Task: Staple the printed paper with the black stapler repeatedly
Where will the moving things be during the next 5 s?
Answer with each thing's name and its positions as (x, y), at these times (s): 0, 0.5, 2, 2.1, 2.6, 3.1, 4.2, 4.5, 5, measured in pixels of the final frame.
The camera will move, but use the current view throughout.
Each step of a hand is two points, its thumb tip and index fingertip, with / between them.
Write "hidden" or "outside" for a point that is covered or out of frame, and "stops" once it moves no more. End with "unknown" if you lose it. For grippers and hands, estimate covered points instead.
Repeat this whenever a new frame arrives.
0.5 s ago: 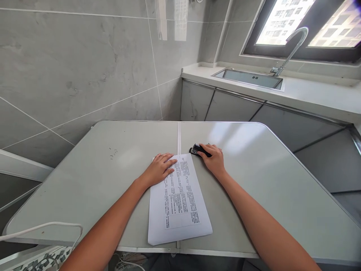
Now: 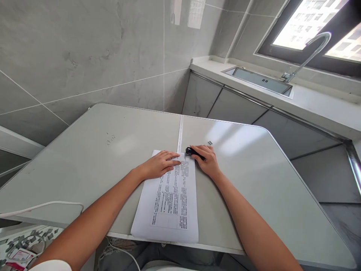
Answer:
black stapler: (195, 154) (191, 154) (204, 147) (202, 148) (173, 179) (206, 180) (153, 175) stops
printed paper: (169, 194) (170, 196) (170, 195) (170, 195) (174, 197) (208, 198) (207, 199) (195, 204) (160, 195)
left hand: (172, 168)/(183, 165) (175, 171)/(186, 165) (175, 170)/(184, 165) (175, 166)/(181, 162) (158, 142)/(160, 148) (157, 142)/(160, 149) (156, 142)/(159, 148) (157, 142)/(159, 148) (149, 136)/(151, 140)
right hand: (193, 154)/(189, 148) (194, 154)/(187, 150) (206, 150)/(207, 144) (202, 151)/(203, 146) (178, 187)/(180, 182) (208, 186)/(208, 179) (214, 163)/(208, 162) (190, 175)/(178, 169) (159, 169)/(151, 162)

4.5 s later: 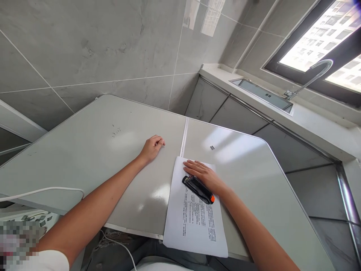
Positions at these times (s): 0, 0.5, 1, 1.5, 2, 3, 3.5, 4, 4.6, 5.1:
printed paper: (195, 204) (161, 192) (150, 185) (152, 186) (152, 186) (152, 186) (152, 186) (152, 184) (152, 184) (172, 189)
small staple pieces: (212, 148) (212, 148) (212, 148) (208, 146) (171, 136) (166, 138) stops
left hand: (163, 140)/(164, 146) (157, 133)/(158, 138) (159, 144)/(159, 144) (158, 144)/(157, 145) (158, 143)/(157, 144) (159, 143)/(157, 145) (159, 142)/(157, 147) (160, 144)/(161, 147) (162, 143)/(161, 146) (162, 147)/(164, 149)
right hand: (192, 175)/(182, 168) (163, 166)/(155, 158) (171, 148)/(166, 146) (212, 149)/(208, 147) (173, 139)/(170, 139) (222, 153)/(223, 158) (222, 153)/(223, 158) (202, 154)/(204, 162) (179, 171)/(186, 178) (194, 174)/(203, 179)

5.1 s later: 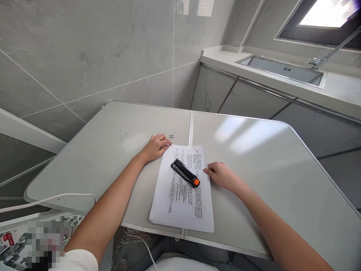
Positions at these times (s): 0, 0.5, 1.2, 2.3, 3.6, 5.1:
black stapler: (185, 173) (185, 172) (189, 167) (187, 167) (193, 160) (190, 172)
left hand: (169, 145)/(171, 147) (172, 151)/(175, 150) (171, 151)/(171, 153) (170, 151)/(172, 152) (180, 156)/(177, 159) (172, 141)/(178, 151)
right hand: (206, 170)/(216, 175) (188, 180)/(189, 174) (208, 168)/(214, 177) (202, 167)/(214, 175) (199, 170)/(189, 167) (189, 175)/(189, 170)

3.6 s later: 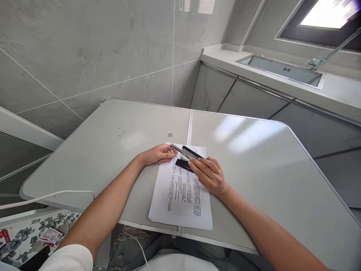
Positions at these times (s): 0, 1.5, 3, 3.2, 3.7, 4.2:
black stapler: (191, 159) (188, 170) stops
long staple strip: (174, 147) (170, 143) (169, 134) hidden hidden hidden
left hand: (177, 155)/(175, 157) (169, 139)/(175, 150) (169, 140)/(174, 134) (167, 140)/(173, 138) (166, 140)/(172, 137) (169, 137)/(172, 138)
right hand: (196, 168)/(187, 165) (187, 174)/(187, 169) (214, 146)/(211, 139) (211, 146)/(210, 138) (211, 146)/(210, 137) (207, 152)/(204, 146)

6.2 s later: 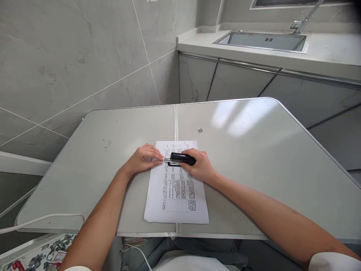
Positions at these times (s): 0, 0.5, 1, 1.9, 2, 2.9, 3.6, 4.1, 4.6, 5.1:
black stapler: (183, 159) (183, 159) (183, 159) (183, 159) (183, 159) (193, 148) (209, 142) (209, 145) (202, 145) (198, 147)
printed paper: (177, 181) (177, 181) (177, 181) (177, 181) (177, 181) (177, 182) (180, 187) (181, 179) (185, 192) (186, 194)
long staple strip: (159, 160) (163, 158) (164, 158) (164, 160) (166, 160) hidden hidden hidden hidden hidden
left hand: (162, 164)/(165, 162) (164, 158)/(167, 156) (166, 161)/(169, 156) (165, 163)/(168, 162) (162, 163)/(166, 162) (169, 157)/(171, 147) (171, 163)/(175, 154) (167, 159)/(169, 150) (173, 168)/(177, 158) (174, 168)/(177, 158)
right hand: (182, 163)/(180, 157) (182, 163)/(180, 157) (182, 163)/(181, 158) (182, 163)/(181, 158) (182, 163)/(181, 158) (190, 151)/(192, 145) (201, 146)/(201, 138) (204, 147)/(200, 141) (200, 148)/(192, 141) (198, 149)/(188, 144)

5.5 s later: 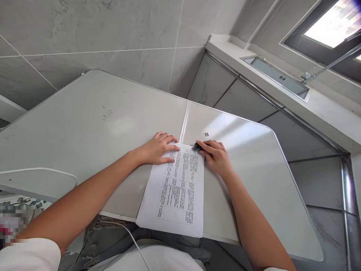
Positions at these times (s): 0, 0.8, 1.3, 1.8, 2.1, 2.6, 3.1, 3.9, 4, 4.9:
black stapler: (201, 148) (200, 148) (209, 145) (181, 164) (194, 164) (206, 175) stops
printed paper: (175, 188) (175, 188) (174, 186) (178, 187) (195, 184) (202, 187) (202, 187) (200, 189) (200, 189) (204, 191)
left hand: (174, 161)/(180, 152) (174, 161)/(179, 152) (173, 159)/(179, 151) (171, 139)/(173, 137) (159, 121)/(162, 127) (143, 110)/(145, 116) (142, 110)/(142, 116) (144, 112)/(134, 123) (145, 114)/(135, 124) (149, 116)/(137, 125)
right hand: (204, 149)/(196, 142) (203, 149)/(193, 144) (210, 148)/(209, 144) (179, 170)/(183, 168) (195, 172)/(198, 169) (222, 146)/(232, 154) (232, 144)/(237, 150) (193, 153)/(190, 141) (191, 154)/(188, 144) (194, 151)/(191, 153)

